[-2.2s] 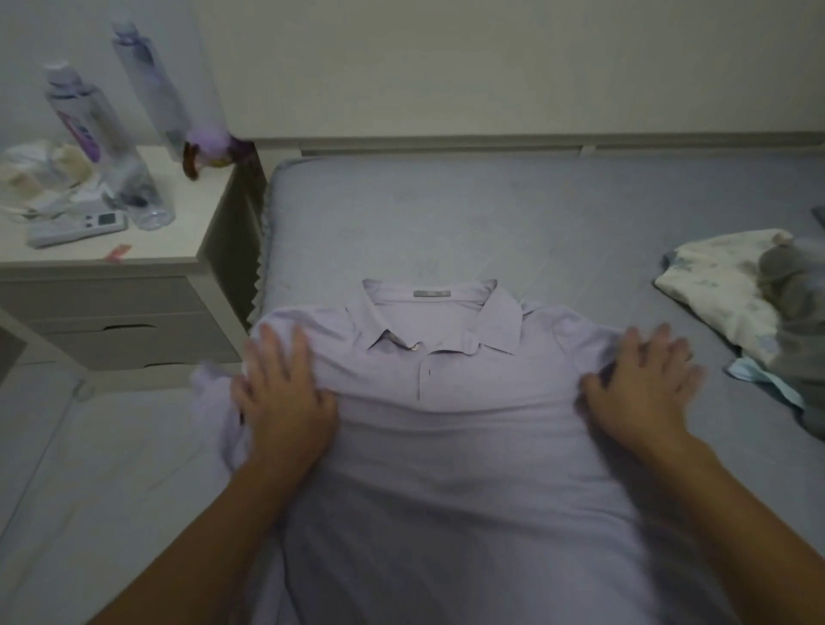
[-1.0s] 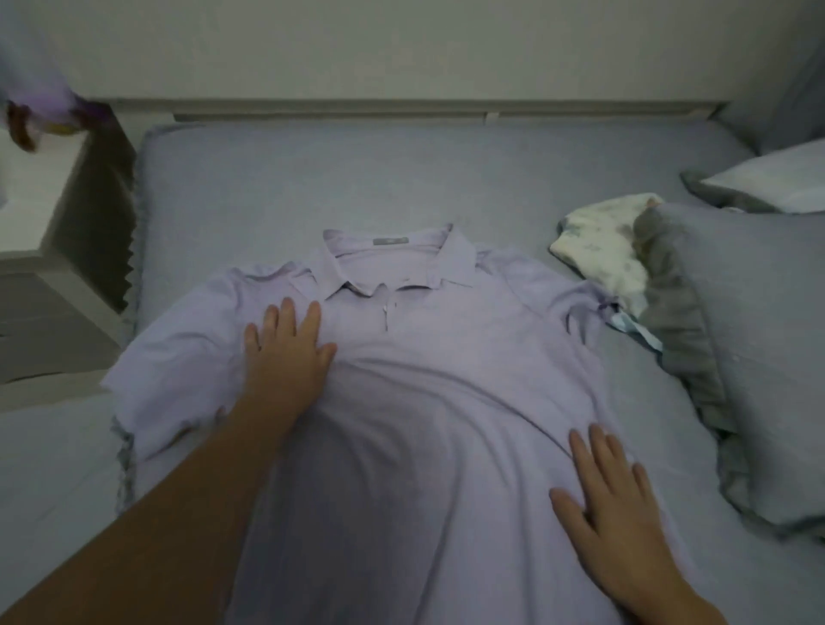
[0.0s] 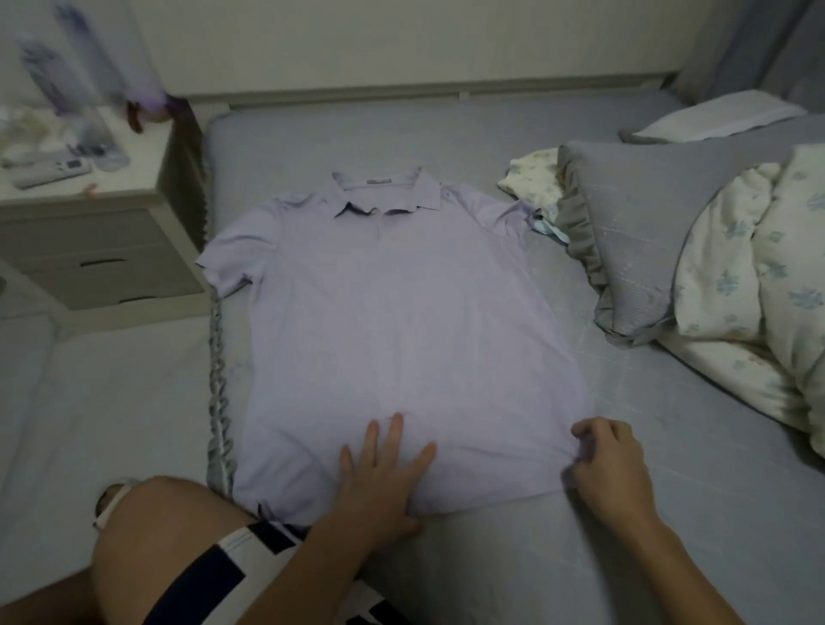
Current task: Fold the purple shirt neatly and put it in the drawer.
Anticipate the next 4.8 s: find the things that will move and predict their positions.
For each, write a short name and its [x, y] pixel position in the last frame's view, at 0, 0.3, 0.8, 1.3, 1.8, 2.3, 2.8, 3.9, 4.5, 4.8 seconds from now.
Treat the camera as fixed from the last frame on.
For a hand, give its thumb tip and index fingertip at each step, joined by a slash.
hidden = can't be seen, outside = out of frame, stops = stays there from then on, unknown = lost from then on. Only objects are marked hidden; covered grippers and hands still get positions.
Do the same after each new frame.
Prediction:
purple polo shirt: [393, 354] [396, 354] [404, 310] [358, 275] [380, 265] [415, 274] [405, 289] [394, 301] [394, 356] [395, 363]
left hand: [420, 522]/[432, 443] [415, 480]/[420, 467] [251, 310]/[241, 296] [213, 258]/[205, 268] [313, 187]/[315, 190] [344, 276]/[331, 247] [343, 262]/[338, 242] [342, 302]/[328, 279] [290, 411]/[264, 407] [263, 469]/[259, 449]
right hand: [581, 475]/[575, 437] [567, 448]/[582, 434] [312, 321]/[319, 284] [247, 288]/[248, 282] [306, 242]/[319, 240] [349, 246]/[375, 242] [467, 224]/[494, 216] [477, 293]/[496, 267] [533, 390]/[542, 400] [550, 437]/[553, 438]

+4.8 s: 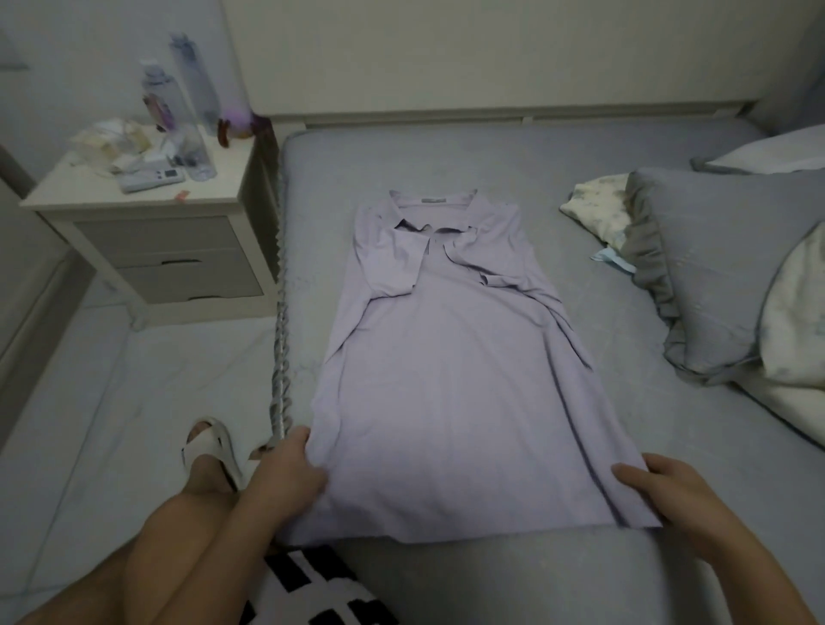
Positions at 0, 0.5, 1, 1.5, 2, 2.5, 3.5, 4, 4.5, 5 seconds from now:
purple polo shirt: [458, 380] [452, 374] [450, 376] [450, 376] [443, 378] [447, 375] [449, 366] [439, 292] [434, 282] [433, 267]
left hand: [325, 471]/[322, 450] [384, 515]/[376, 472] [372, 493]/[345, 476] [379, 494]/[364, 480] [388, 501]/[359, 477] [385, 523]/[348, 465] [380, 482]/[384, 476] [360, 257]/[362, 260] [361, 206]/[351, 211] [379, 293]/[368, 300]
right hand: [616, 473]/[619, 475] [570, 511]/[543, 476] [528, 476]/[548, 457] [488, 480]/[519, 461] [476, 504]/[479, 491] [544, 484]/[564, 463] [555, 496]/[554, 484] [517, 252]/[510, 261] [507, 212]/[506, 215] [489, 297]/[502, 298]

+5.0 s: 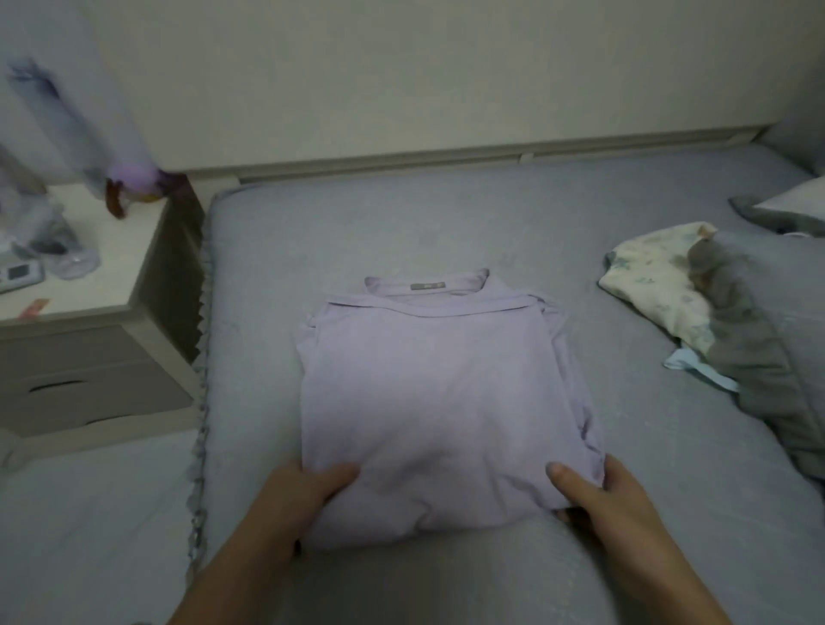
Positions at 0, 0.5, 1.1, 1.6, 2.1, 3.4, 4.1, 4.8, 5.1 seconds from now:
purple polo shirt: [445, 412] [518, 588] [498, 551] [499, 533] [510, 532] [493, 571] outside outside outside
left hand: [363, 473]/[344, 472] outside [422, 575]/[398, 508] [421, 586]/[400, 512] [433, 582]/[412, 519] [416, 533]/[391, 472] outside outside outside
right hand: [546, 472]/[560, 460] [706, 592]/[752, 554] [549, 436]/[563, 387] [449, 418]/[447, 366] [581, 454]/[591, 408] [591, 494]/[609, 438] outside outside outside

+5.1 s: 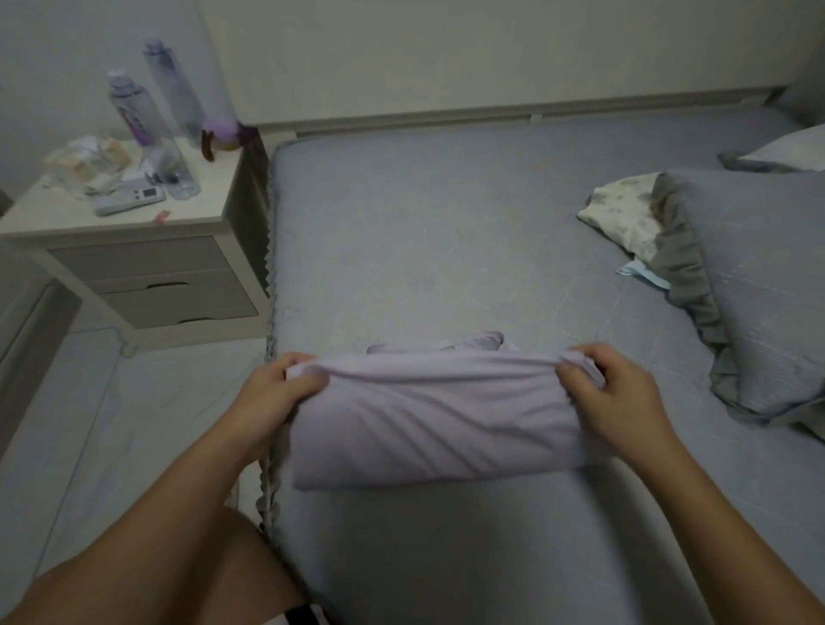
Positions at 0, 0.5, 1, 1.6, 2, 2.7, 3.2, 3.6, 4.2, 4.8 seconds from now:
purple polo shirt: [445, 412] [440, 396] [447, 404] [427, 407] [427, 407] [438, 459] [441, 499] [447, 465] [430, 418] [436, 413]
left hand: [326, 376]/[326, 371] [403, 385]/[406, 350] [399, 401]/[385, 358] [368, 405]/[354, 418] [379, 450]/[378, 446] [364, 569]/[414, 492] outside/[437, 584] [442, 566]/[446, 500] [381, 393]/[369, 385] [417, 390]/[416, 349]
right hand: [562, 366]/[562, 367] [426, 389]/[433, 350] [530, 359]/[546, 326] [498, 331]/[538, 306] [465, 463]/[468, 456] [531, 566]/[490, 533] [515, 568]/[496, 549] [507, 444]/[502, 460] [482, 390]/[507, 372] [456, 404]/[465, 362]

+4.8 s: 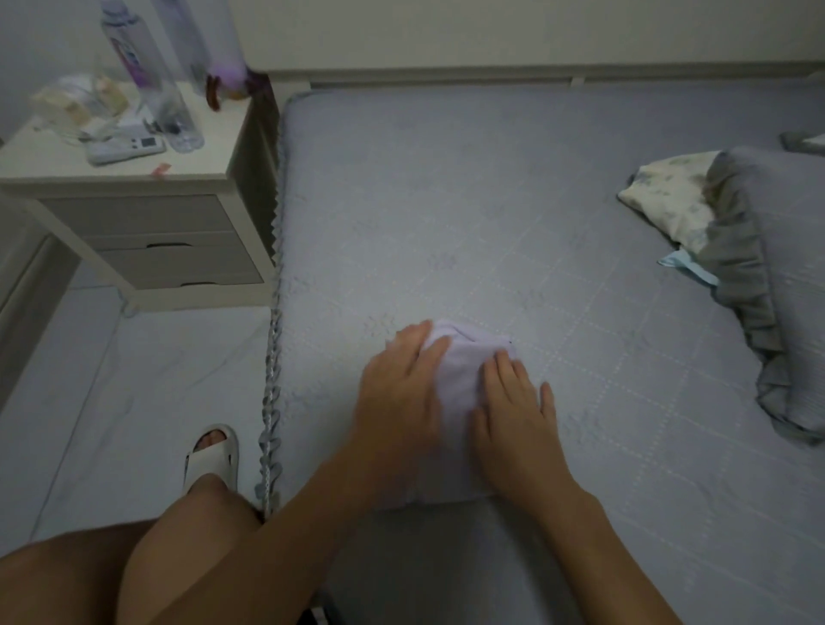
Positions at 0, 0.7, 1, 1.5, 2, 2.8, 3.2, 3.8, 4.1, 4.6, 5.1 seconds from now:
purple polo shirt: [458, 412] [449, 416] [435, 458] outside hidden hidden hidden hidden hidden hidden hidden
left hand: [437, 385]/[438, 339] [390, 395]/[388, 415] [392, 440]/[388, 440] [51, 456]/[82, 405] unknown
right hand: [478, 401]/[489, 355] [512, 431]/[517, 429] [477, 412]/[474, 412] [235, 374]/[207, 329] unknown

